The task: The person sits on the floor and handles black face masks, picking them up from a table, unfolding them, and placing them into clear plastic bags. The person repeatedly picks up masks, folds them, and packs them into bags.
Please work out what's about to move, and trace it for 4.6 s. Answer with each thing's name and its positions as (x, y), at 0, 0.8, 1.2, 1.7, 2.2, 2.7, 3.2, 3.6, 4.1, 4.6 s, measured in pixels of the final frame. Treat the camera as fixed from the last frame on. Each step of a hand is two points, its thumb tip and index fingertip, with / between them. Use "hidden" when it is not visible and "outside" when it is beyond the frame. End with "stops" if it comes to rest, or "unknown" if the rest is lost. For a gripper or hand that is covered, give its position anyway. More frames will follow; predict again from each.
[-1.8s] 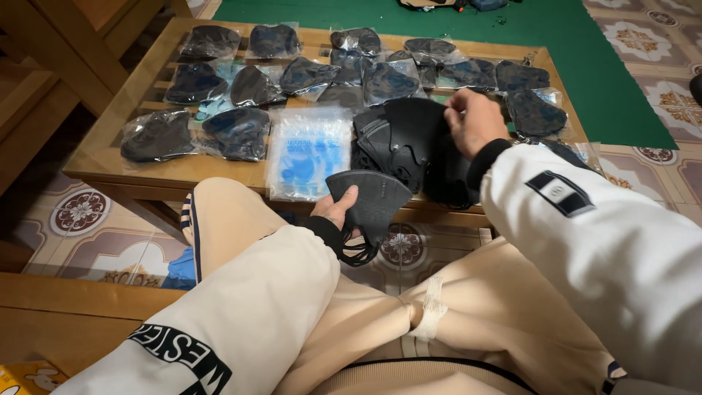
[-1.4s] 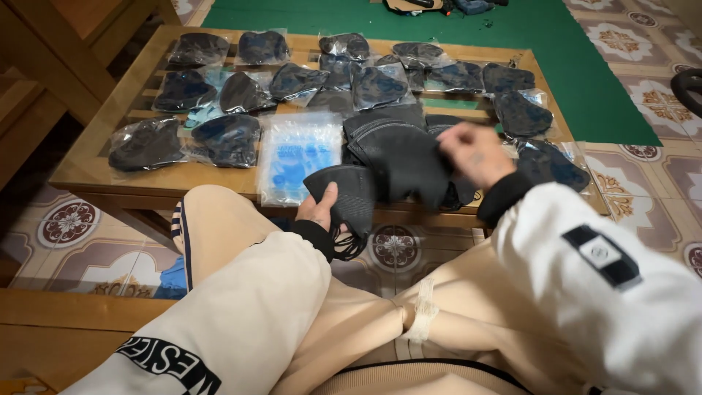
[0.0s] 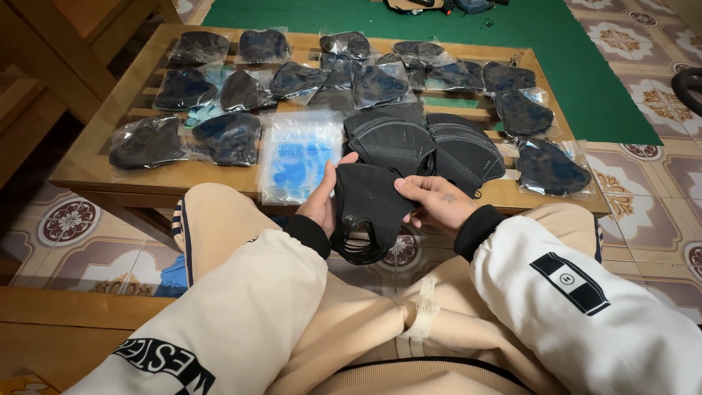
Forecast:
stack of black face masks: (370, 206) (358, 204) (358, 201) (360, 200) (358, 200) (351, 194) (358, 205) (369, 209) stops
black face mask: (395, 145) (395, 145) (395, 145) (395, 145) (390, 144) (419, 148) (364, 198) (373, 201) hidden hidden
left hand: (332, 162)/(352, 154) (357, 183)/(346, 193) (346, 183)/(338, 194) (343, 181)/(335, 192) (344, 181)/(335, 192) (337, 178)/(328, 187) (346, 198)/(345, 193) (347, 150)/(355, 172) (355, 152)/(368, 156) (336, 166)/(358, 164)
right hand: (393, 183)/(391, 200) (387, 165)/(389, 168) (400, 157)/(399, 152) (402, 160)/(401, 149) (423, 134)/(422, 123) (453, 119)/(453, 115) (391, 185)/(396, 181) (403, 186)/(407, 183) (393, 189)/(394, 199) (389, 186)/(388, 203)

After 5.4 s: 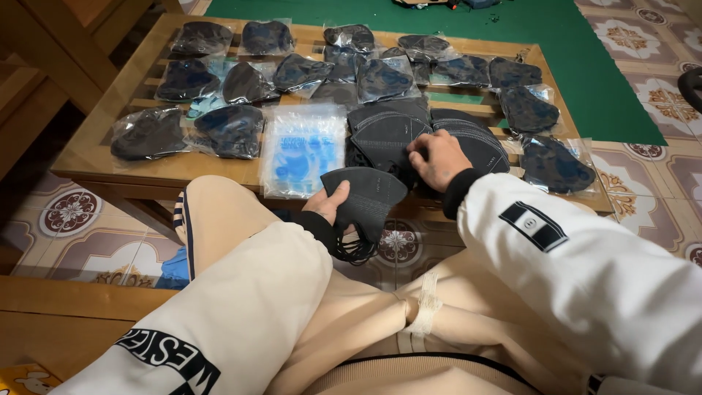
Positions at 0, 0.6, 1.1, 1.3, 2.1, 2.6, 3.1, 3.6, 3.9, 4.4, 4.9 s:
black face mask: (392, 137) (386, 137) (393, 139) (395, 141) (373, 194) (375, 196) hidden hidden hidden hidden hidden
left hand: (358, 179)/(347, 184) (357, 180)/(349, 185) (355, 182)/(346, 187) (354, 180)/(345, 186) (347, 176)/(338, 177) (341, 147)/(356, 170) (366, 175)/(349, 188) (340, 161)/(361, 159) (341, 161)/(363, 160) (345, 181)/(336, 186) (347, 179)/(337, 185)
right hand: (413, 156)/(412, 152) (413, 152)/(417, 139) (431, 136)/(430, 112) (429, 128)/(432, 123) (412, 184)/(408, 183) (409, 188)/(406, 186) (391, 185)/(392, 194) (392, 183)/(388, 204) (391, 180)/(391, 198) (404, 161)/(406, 162) (408, 162)/(407, 151)

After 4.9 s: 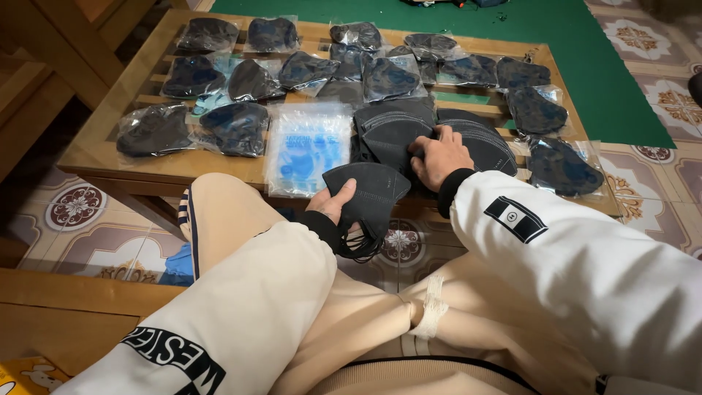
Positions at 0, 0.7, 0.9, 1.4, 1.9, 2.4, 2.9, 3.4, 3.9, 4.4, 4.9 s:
stack of black face masks: (367, 196) (366, 197) (362, 194) (351, 192) (369, 203) (375, 204) (381, 204) (397, 203) (415, 175) (441, 187) (449, 194)
black face mask: (393, 135) (407, 136) (425, 134) (387, 193) (376, 191) (379, 198) hidden hidden hidden hidden hidden
left hand: (352, 178)/(342, 184) (357, 176)/(348, 183) (357, 173)/(344, 181) (343, 176)/(337, 178) (359, 175)/(353, 177) (368, 166)/(351, 182) (343, 156)/(367, 151) (378, 183)/(375, 173) (332, 170)/(333, 159) (282, 159)/(275, 150) (299, 162)/(280, 148)
right hand: (414, 162)/(413, 151) (438, 123)/(443, 115) (460, 117)/(455, 108) (423, 180)/(415, 178) (408, 187)/(405, 182) (404, 175)/(408, 183) (398, 175)/(394, 198) (407, 166)/(410, 175) (415, 172)/(419, 175) (444, 180)/(446, 183) (449, 188)/(451, 190)

